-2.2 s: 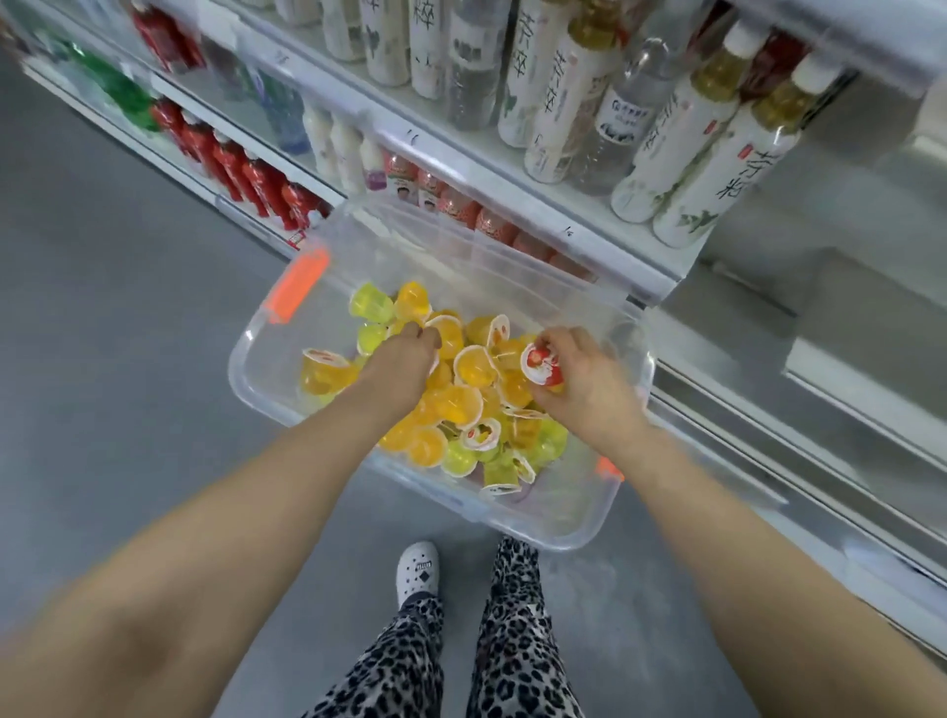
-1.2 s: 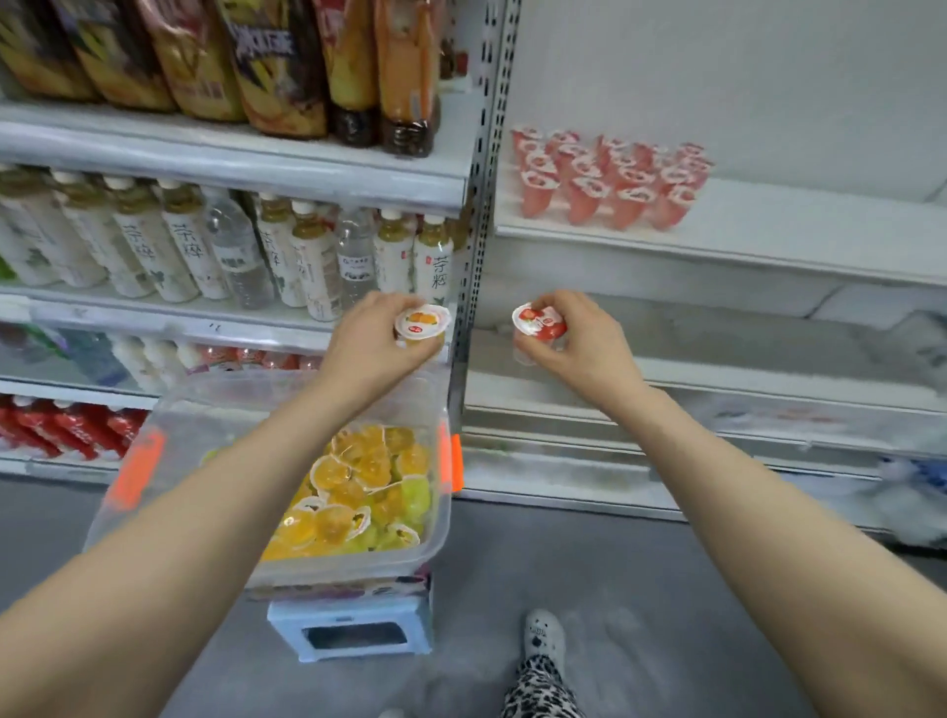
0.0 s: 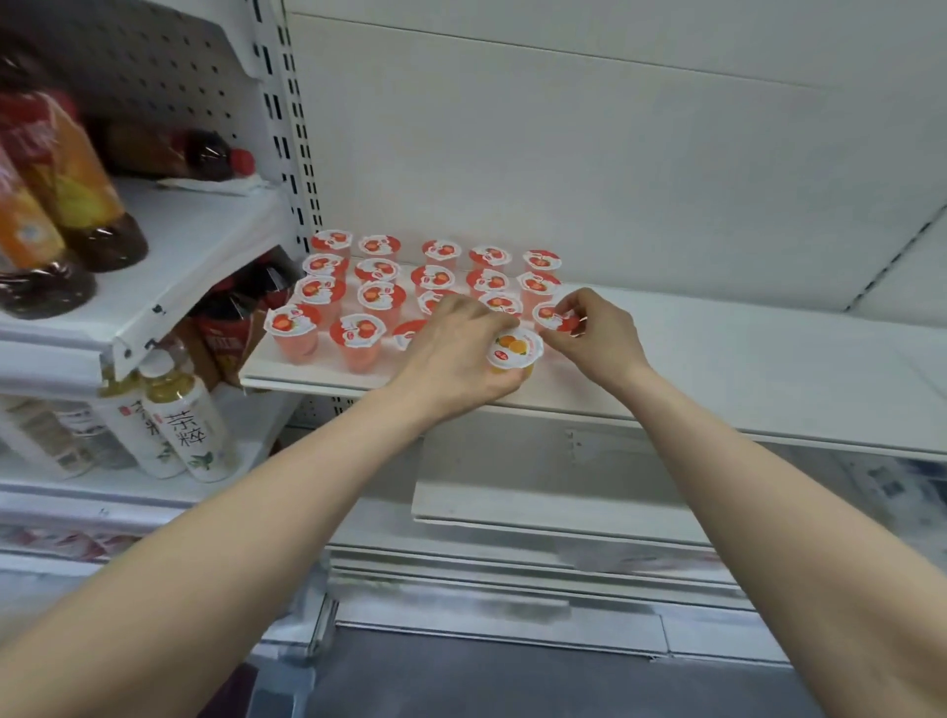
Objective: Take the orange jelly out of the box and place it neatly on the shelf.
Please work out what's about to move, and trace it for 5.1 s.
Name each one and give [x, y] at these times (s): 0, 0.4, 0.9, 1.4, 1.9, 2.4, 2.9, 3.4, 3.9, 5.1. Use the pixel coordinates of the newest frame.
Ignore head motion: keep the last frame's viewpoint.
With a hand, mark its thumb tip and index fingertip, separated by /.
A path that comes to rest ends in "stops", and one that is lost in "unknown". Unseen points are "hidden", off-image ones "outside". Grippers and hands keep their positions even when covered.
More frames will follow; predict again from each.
orange jelly cup: [515, 352] [536, 347] [550, 345] stops
orange jelly cup: hidden hidden hidden hidden hidden hidden hidden [30, 681] [26, 679] [120, 534]
orange jelly cup: hidden hidden hidden hidden hidden hidden hidden hidden [24, 703] outside
left hand: [522, 366]/[511, 320] [547, 356]/[532, 317] [560, 355]/[542, 315] [490, 351]/[467, 308] [166, 532]/[138, 480] outside outside outside outside/[29, 686] outside
right hand: [540, 327]/[559, 317] [554, 333]/[552, 308] [589, 304]/[575, 275] [560, 316]/[549, 289] [303, 476]/[296, 422] outside [46, 708]/[13, 685] [45, 695]/[47, 640] [32, 704]/[37, 645] [94, 565]/[130, 513]

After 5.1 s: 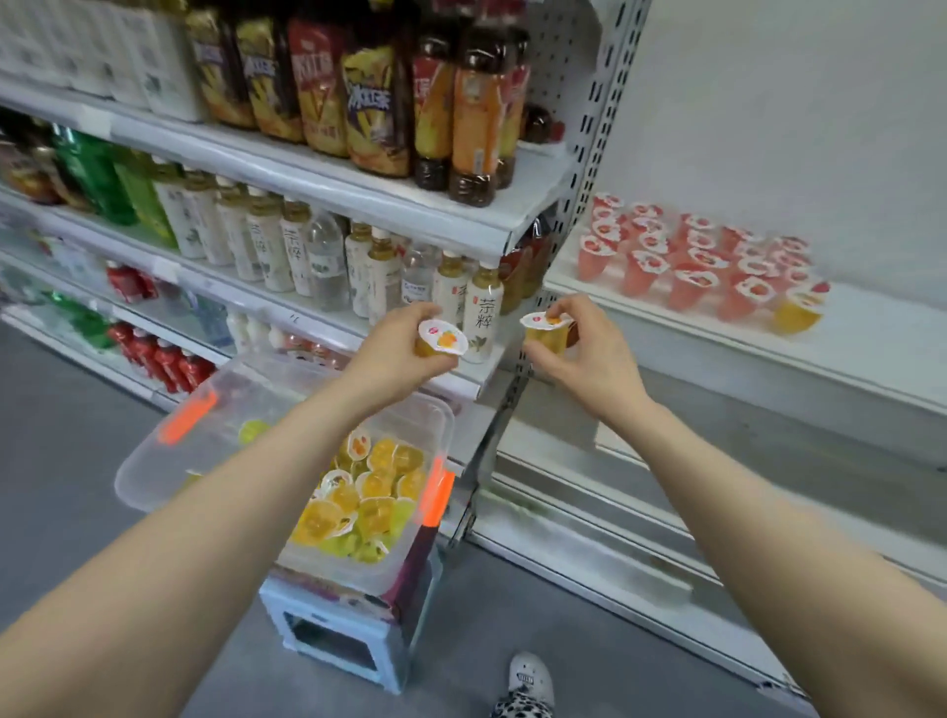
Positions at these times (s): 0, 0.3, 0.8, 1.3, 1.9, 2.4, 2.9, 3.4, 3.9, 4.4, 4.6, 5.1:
orange jelly cup: [546, 330] [737, 284] [899, 275] [844, 271] [840, 262] stops
orange jelly cup: [440, 340] [624, 295] [818, 242] [832, 232] [856, 271] [852, 280] [844, 283] stops
orange jelly cup: hidden hidden hidden hidden hidden hidden hidden hidden hidden [376, 483] [371, 478] [386, 439]
left hand: [455, 360]/[441, 312] [650, 313]/[626, 278] [846, 255]/[814, 225] [855, 242]/[827, 220] [874, 279]/[840, 267] [870, 292]/[833, 265] [837, 249]/[815, 217] [571, 318]/[557, 285] [304, 479]/[289, 461] [294, 476]/[285, 459] [296, 480]/[284, 462] [328, 513]/[321, 493]
right hand: [527, 344]/[546, 322] [711, 291]/[742, 275] [889, 281]/[914, 263] [835, 280]/[849, 265] [873, 281]/[864, 249] [889, 270]/[882, 242] [880, 254]/[874, 226] [658, 319]/[652, 285] [401, 454]/[392, 429] [378, 474]/[359, 474] [380, 474]/[357, 462] [386, 451]/[378, 425]

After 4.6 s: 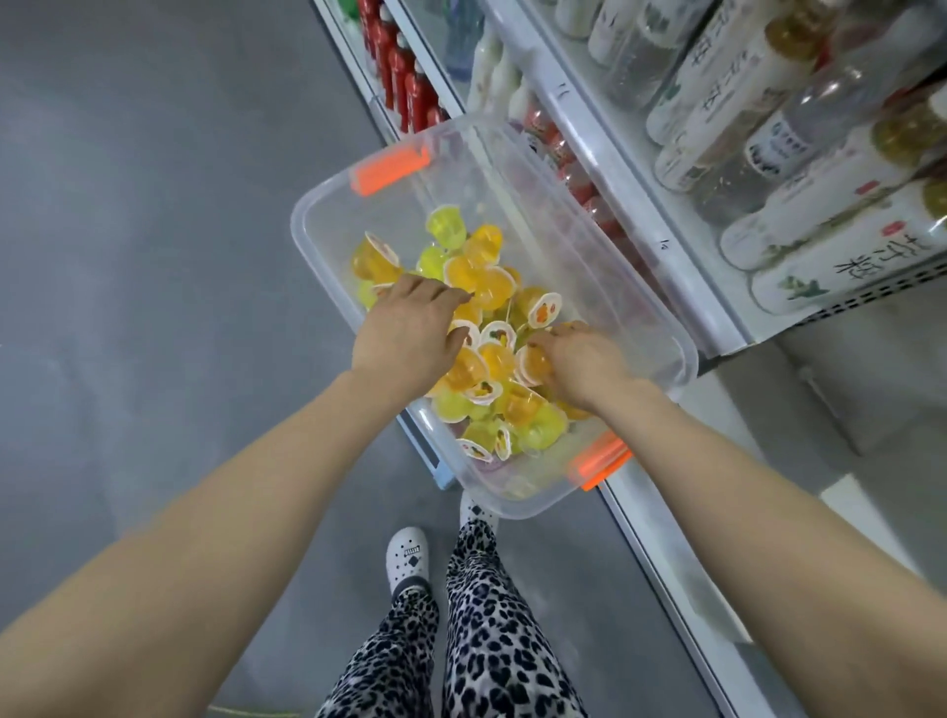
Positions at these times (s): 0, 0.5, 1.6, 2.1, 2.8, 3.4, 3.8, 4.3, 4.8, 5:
orange jelly cup: [536, 364] [589, 348] [590, 344] [660, 358] outside outside outside outside outside outside
orange jelly cup: hidden hidden [500, 358] [530, 329] outside outside outside outside outside outside
left hand: [463, 328]/[460, 295] [473, 373]/[476, 343] [484, 355]/[514, 331] [548, 361]/[541, 306] outside outside outside outside outside outside
right hand: [548, 368]/[531, 335] [580, 364]/[590, 324] [582, 365]/[605, 341] [636, 381]/[678, 361] outside outside outside outside outside outside

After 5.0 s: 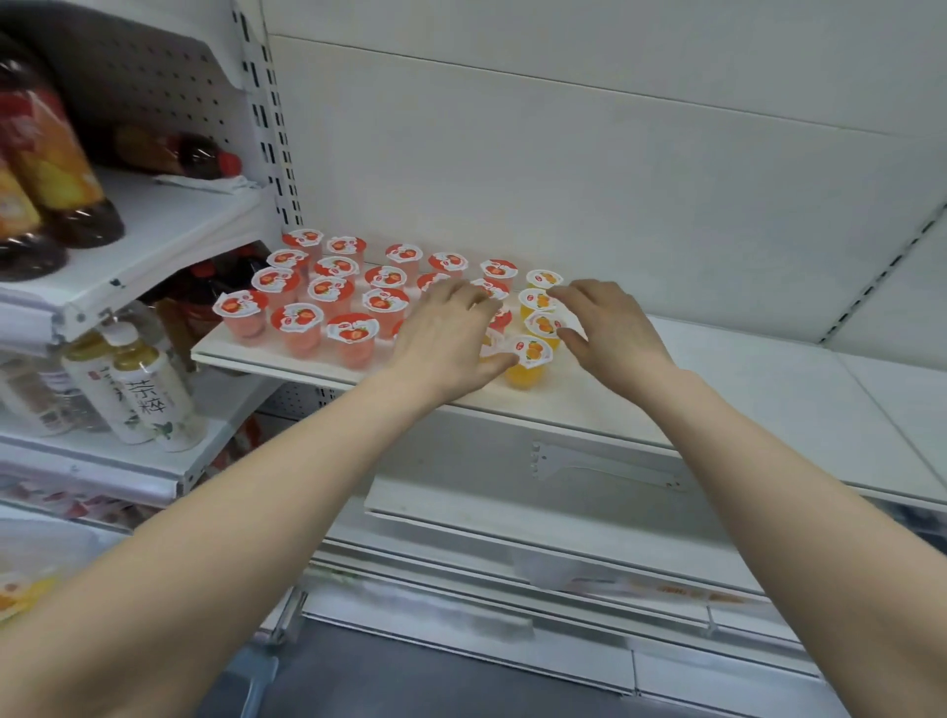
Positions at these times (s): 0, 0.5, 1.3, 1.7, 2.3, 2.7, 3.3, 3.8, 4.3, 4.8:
orange jelly cup: hidden hidden hidden hidden outside outside outside [72, 543] [415, 437] [625, 341]
orange jelly cup: hidden hidden hidden hidden hidden outside outside outside [281, 430] [526, 312]
left hand: [515, 353]/[493, 304] [144, 432]/[142, 378] outside outside outside outside outside outside [290, 471]/[289, 412] [546, 330]/[529, 292]
right hand: [564, 330]/[556, 293] [287, 412]/[298, 366] outside outside [16, 652]/outside [14, 646]/[16, 619] outside [23, 572]/[72, 519] [377, 453]/[418, 422] [613, 341]/[629, 325]

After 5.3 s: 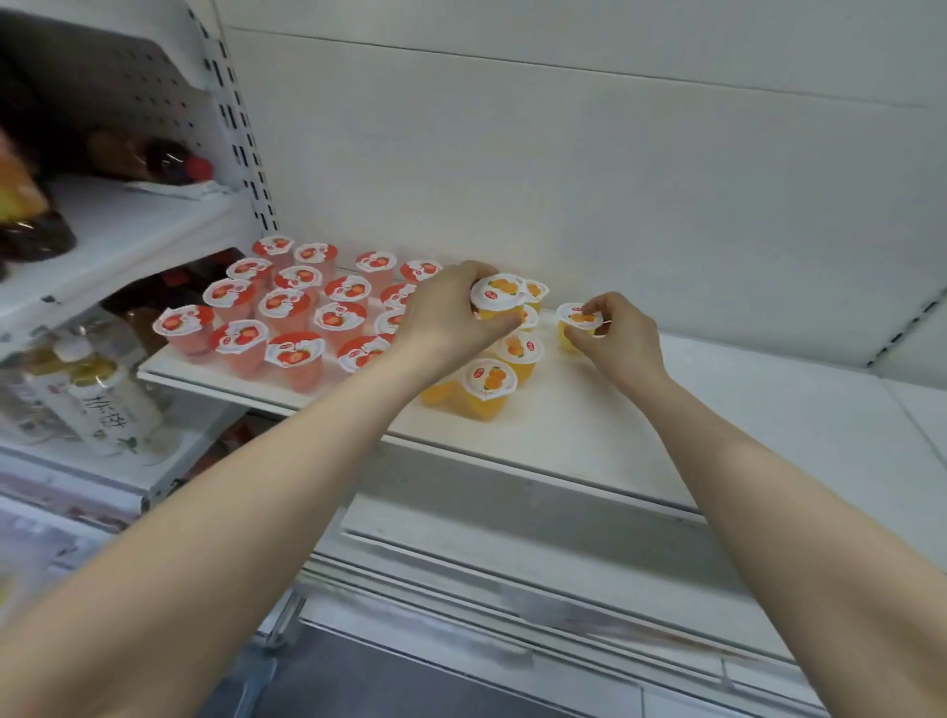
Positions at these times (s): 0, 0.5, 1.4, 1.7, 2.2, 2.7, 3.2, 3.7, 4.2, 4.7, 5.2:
orange jelly cup: [579, 326] [585, 317] [577, 306] stops
orange jelly cup: [499, 298] [547, 297] [577, 335] [570, 340] stops
left hand: [522, 313]/[497, 274] [569, 314]/[547, 280] [590, 348]/[574, 302] [535, 313]/[523, 272] [193, 388]/[188, 341] outside outside outside outside outside outside
right hand: [567, 329]/[584, 315] [581, 330]/[582, 301] [626, 329]/[623, 294] [598, 328]/[600, 289] [311, 388]/[331, 339] outside outside outside outside outside outside

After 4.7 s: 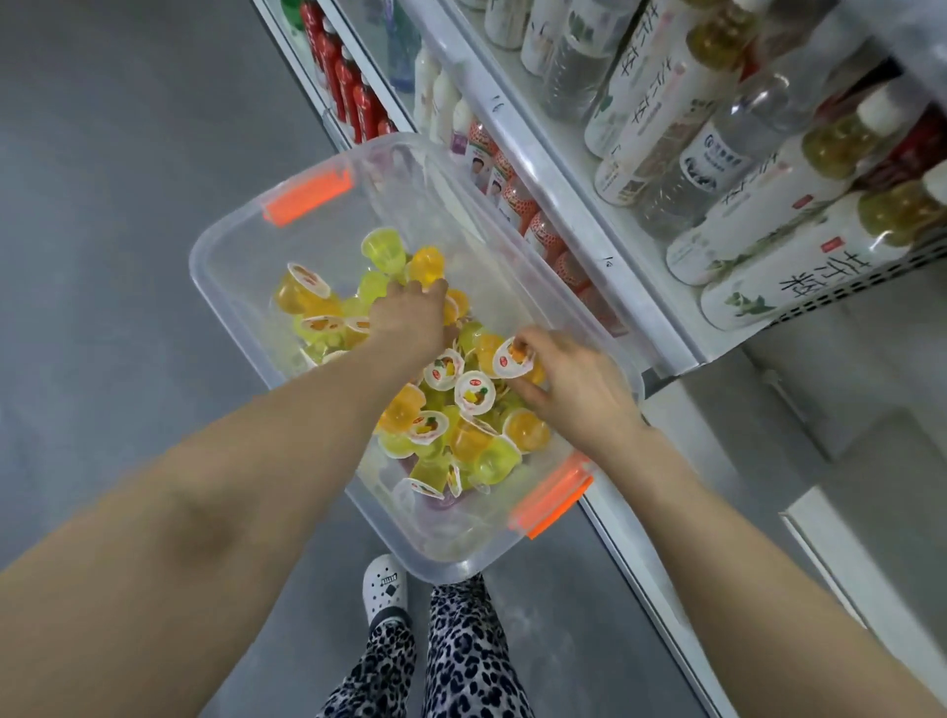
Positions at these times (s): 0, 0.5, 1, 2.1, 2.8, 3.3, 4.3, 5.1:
orange jelly cup: [516, 360] [533, 357] [887, 612] outside outside outside hidden hidden
orange jelly cup: [447, 306] [438, 320] [640, 522] hidden outside hidden hidden hidden
left hand: [454, 329]/[438, 286] [444, 351]/[425, 294] [638, 543]/[643, 446] outside outside outside [896, 577]/[941, 499] [361, 376]/[369, 352]
right hand: [510, 379]/[521, 349] [520, 374]/[534, 344] [808, 567]/[862, 537] outside outside outside outside [482, 452]/[452, 416]

